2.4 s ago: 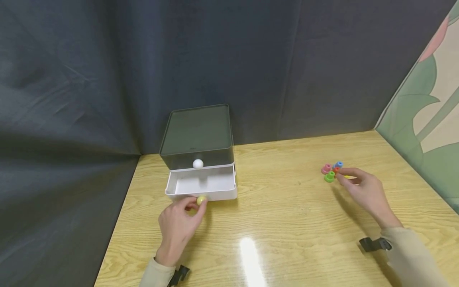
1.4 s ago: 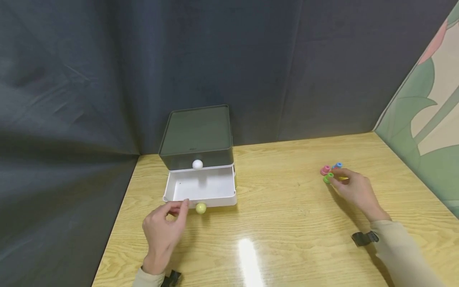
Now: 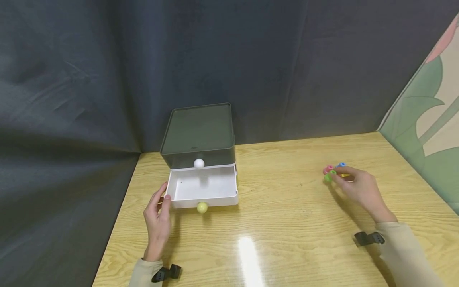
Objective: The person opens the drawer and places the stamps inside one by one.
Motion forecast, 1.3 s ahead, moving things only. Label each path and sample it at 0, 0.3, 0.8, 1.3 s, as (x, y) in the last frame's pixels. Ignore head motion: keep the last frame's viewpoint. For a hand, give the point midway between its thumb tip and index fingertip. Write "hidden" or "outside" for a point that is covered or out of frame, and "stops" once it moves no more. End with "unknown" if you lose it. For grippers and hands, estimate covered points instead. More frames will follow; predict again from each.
green stamp: (330, 175) (326, 173) (309, 169) (292, 170)
right hand: (337, 173) (332, 170) (317, 166) (300, 167)

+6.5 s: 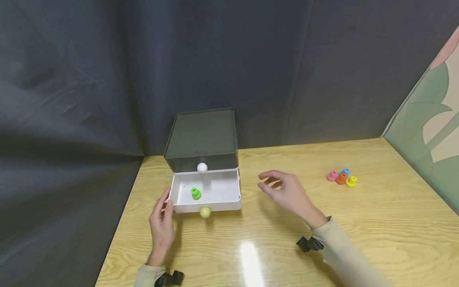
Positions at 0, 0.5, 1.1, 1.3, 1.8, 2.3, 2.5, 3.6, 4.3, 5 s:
yellow stamp: (351, 182) (351, 182) (351, 182) (351, 182) (351, 181) (350, 182) (351, 183) (355, 181) (344, 177) (312, 176)
right hand: (264, 182) (311, 182) (371, 180) (364, 181) (360, 179) (359, 181) (360, 182) (364, 178) (352, 174) (320, 175)

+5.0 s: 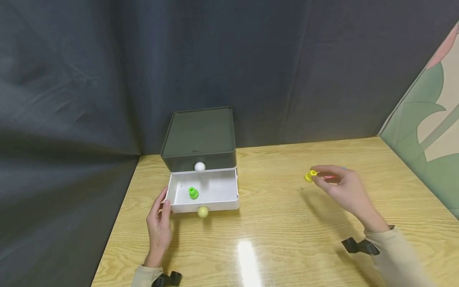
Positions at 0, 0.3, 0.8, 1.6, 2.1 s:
yellow stamp: (311, 175) (294, 178) (270, 179) (230, 182) (216, 186)
right hand: (317, 174) (301, 176) (278, 178) (237, 181) (222, 186)

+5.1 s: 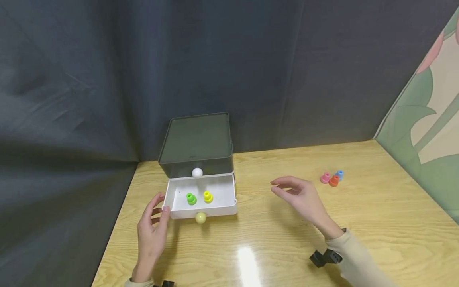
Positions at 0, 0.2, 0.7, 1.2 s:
left hand: (168, 199) (161, 200) (199, 221) (205, 222)
right hand: (277, 186) (289, 185) (315, 185) (323, 192)

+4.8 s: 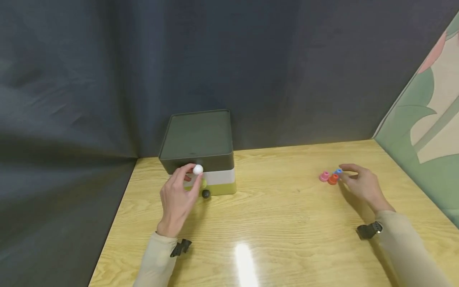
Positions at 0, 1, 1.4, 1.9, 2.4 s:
dark green drawer with white knob: (199, 164) (197, 173) (195, 178) (195, 182) (195, 182)
blue stamp: (338, 173) (337, 173) (338, 173) (338, 172) (345, 164)
left hand: (204, 171) (202, 186) (199, 198) (196, 205) (154, 175)
right hand: (344, 170) (343, 171) (343, 171) (343, 171) (351, 161)

